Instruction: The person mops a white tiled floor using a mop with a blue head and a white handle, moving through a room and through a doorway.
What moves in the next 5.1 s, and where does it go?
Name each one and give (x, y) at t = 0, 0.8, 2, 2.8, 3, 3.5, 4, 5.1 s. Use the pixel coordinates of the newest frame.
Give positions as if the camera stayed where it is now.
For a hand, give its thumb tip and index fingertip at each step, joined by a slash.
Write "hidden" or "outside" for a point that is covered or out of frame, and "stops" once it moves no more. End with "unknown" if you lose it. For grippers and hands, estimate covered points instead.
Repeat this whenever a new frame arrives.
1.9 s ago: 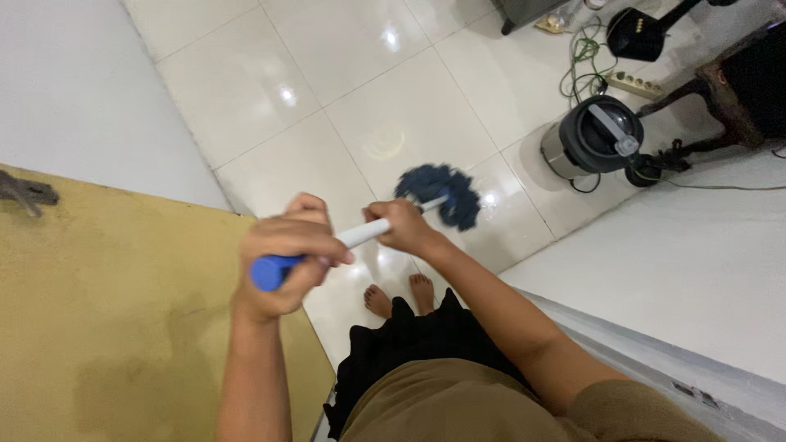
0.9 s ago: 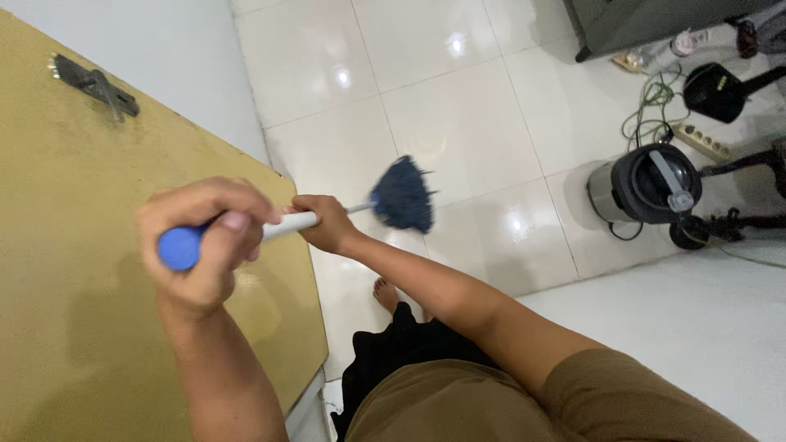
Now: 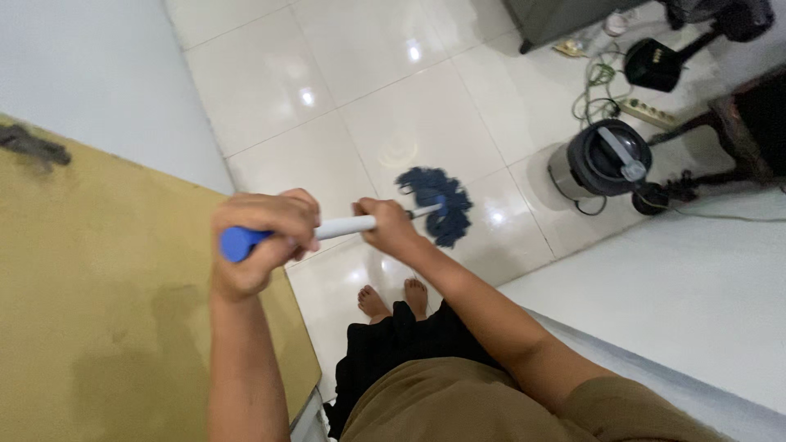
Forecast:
mop with blue head and white handle: (408, 215) (386, 182) (495, 195) (321, 195) (291, 204) (332, 214) (456, 127) (278, 183)
left hand: (289, 245)/(302, 246) (274, 178)/(295, 181) (426, 234)/(439, 239) (179, 223)/(209, 224) (243, 216)/(267, 208) (191, 269)/(205, 270) (366, 181)/(379, 178) (251, 178)/(263, 170)
right hand: (354, 215)/(359, 217) (330, 176)/(344, 191) (451, 205)/(462, 212) (278, 210)/(287, 207) (248, 216)/(242, 206) (298, 221)/(293, 220) (417, 149)/(422, 151) (250, 201)/(244, 196)

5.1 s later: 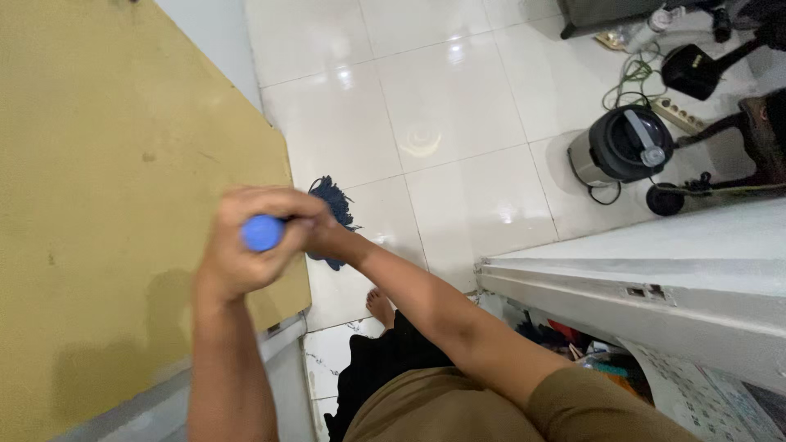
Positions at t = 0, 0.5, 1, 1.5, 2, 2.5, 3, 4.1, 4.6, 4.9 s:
mop with blue head and white handle: (313, 225) (426, 214) (505, 226) (468, 205) (505, 236) (475, 224) (510, 241) (295, 165) (354, 112) (426, 124)
left hand: (308, 220)/(321, 216) (304, 207)/(321, 208) (432, 239)/(444, 239) (372, 134)/(385, 132) (412, 234)/(418, 237) (377, 204)/(388, 204) (432, 246)/(437, 246) (265, 136)/(258, 167) (245, 113)/(244, 148) (357, 163)/(365, 173)
right hand: (274, 231)/(270, 225) (368, 220)/(368, 217) (461, 241)/(463, 243) (406, 203)/(418, 208) (463, 256)/(461, 253) (423, 223)/(428, 235) (471, 259)/(471, 258) (271, 182)/(268, 178) (321, 142)/(334, 150) (400, 160)/(413, 163)

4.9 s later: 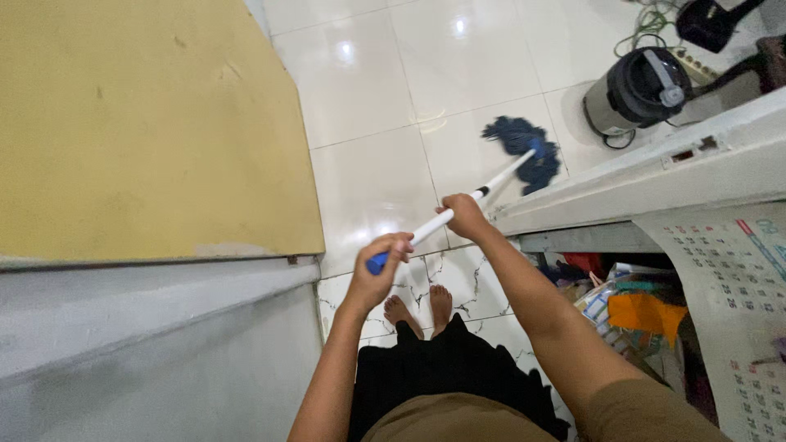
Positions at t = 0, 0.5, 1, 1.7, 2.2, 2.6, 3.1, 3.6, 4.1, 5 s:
mop with blue head and white handle: (480, 193) (374, 198) (300, 216) (427, 168) (397, 92) (339, 63) (407, 44) (438, 53) (332, 19) (470, 57)
left hand: (404, 247)/(410, 256) (209, 167)/(216, 213) (276, 191)/(262, 232) (317, 176)/(318, 201) (255, 78)/(264, 122) outside outside outside/(340, 25) outside outside/(391, 12)
right hand: (436, 210)/(450, 216) (321, 202)/(328, 206) (288, 208)/(288, 208) (379, 167)/(391, 174) (350, 112)/(353, 116) (300, 88)/(298, 83) (362, 74)/(363, 79) (391, 72)/(399, 81) (295, 53)/(298, 51) (419, 72)/(425, 83)

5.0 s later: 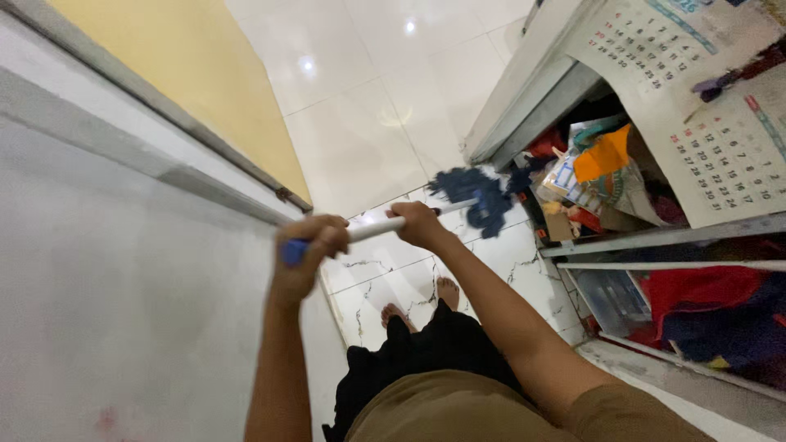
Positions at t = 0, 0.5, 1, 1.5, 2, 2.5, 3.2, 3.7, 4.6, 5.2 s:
mop with blue head and white handle: (435, 212) (421, 229) (347, 251) (404, 222) (466, 207) (369, 220) (428, 238) (486, 230) (427, 218) (506, 199)
left hand: (332, 228)/(347, 235) (291, 216)/(292, 255) (367, 199)/(347, 236) (350, 207)/(337, 239) (386, 223)/(390, 243) (331, 183)/(320, 225) (395, 240)/(376, 261) (420, 264)/(423, 279) (501, 178)/(466, 198) (462, 204)/(459, 218)
right hand: (389, 214)/(399, 222) (365, 230)/(371, 232) (316, 244)/(313, 240) (362, 225)/(361, 223) (418, 212)/(426, 220) (321, 220)/(326, 223) (392, 235)/(392, 231) (441, 235)/(449, 242) (375, 200)/(378, 194) (458, 214)/(463, 219)

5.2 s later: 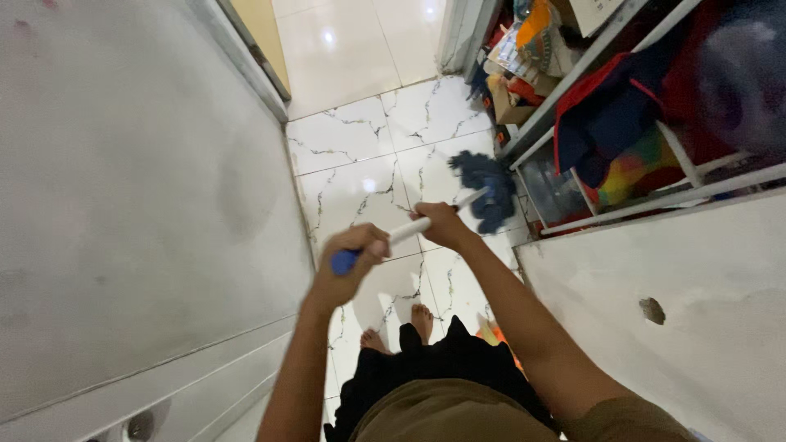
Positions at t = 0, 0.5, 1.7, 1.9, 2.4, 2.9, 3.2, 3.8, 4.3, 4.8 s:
mop with blue head and white handle: (453, 209) (403, 218) (465, 238) (479, 237) (411, 236) (354, 248) (393, 242) (448, 242) (351, 270) (417, 291)
left hand: (385, 244)/(387, 256) (292, 222)/(299, 254) (394, 266)/(394, 277) (409, 286)/(408, 292) (292, 215)/(293, 256) (398, 221)/(362, 237) (406, 258)/(370, 258) (370, 268)/(369, 292) (362, 254)/(336, 288) (394, 325)/(368, 335)
right hand: (413, 218)/(420, 222) (360, 229)/(361, 228) (425, 245)/(424, 242) (436, 245)/(446, 250) (355, 238)/(350, 233) (318, 239)/(319, 230) (371, 245)/(364, 234) (400, 242)/(408, 250) (318, 266)/(315, 259) (382, 275)/(379, 271)

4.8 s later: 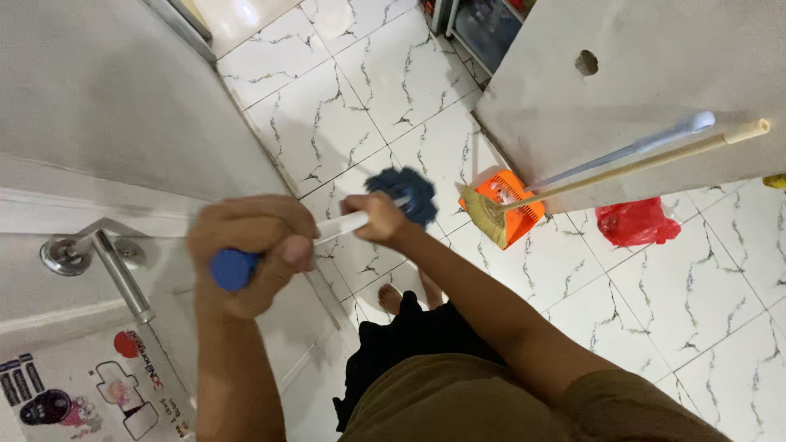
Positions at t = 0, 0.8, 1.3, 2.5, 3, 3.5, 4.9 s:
mop with blue head and white handle: (372, 216) (363, 247) (358, 216) (376, 163) (507, 146) (512, 73) outside
orange dustpan with pale blue handle: (512, 203) (512, 203) (512, 203) (512, 203) (512, 203) (512, 203) (455, 46)
straw broom with cream handle: (596, 179) (596, 179) (596, 179) (596, 179) (596, 179) (596, 179) outside
left hand: (308, 235)/(296, 259) (276, 263)/(281, 306) (301, 232)/(285, 259) (436, 40)/(413, 95) (628, 15)/(573, 49) outside outside
right hand: (350, 221)/(346, 217) (329, 247)/(324, 244) (337, 219)/(334, 217) (341, 185)/(355, 175) (585, 185)/(590, 192) (577, 164)/(602, 158) outside

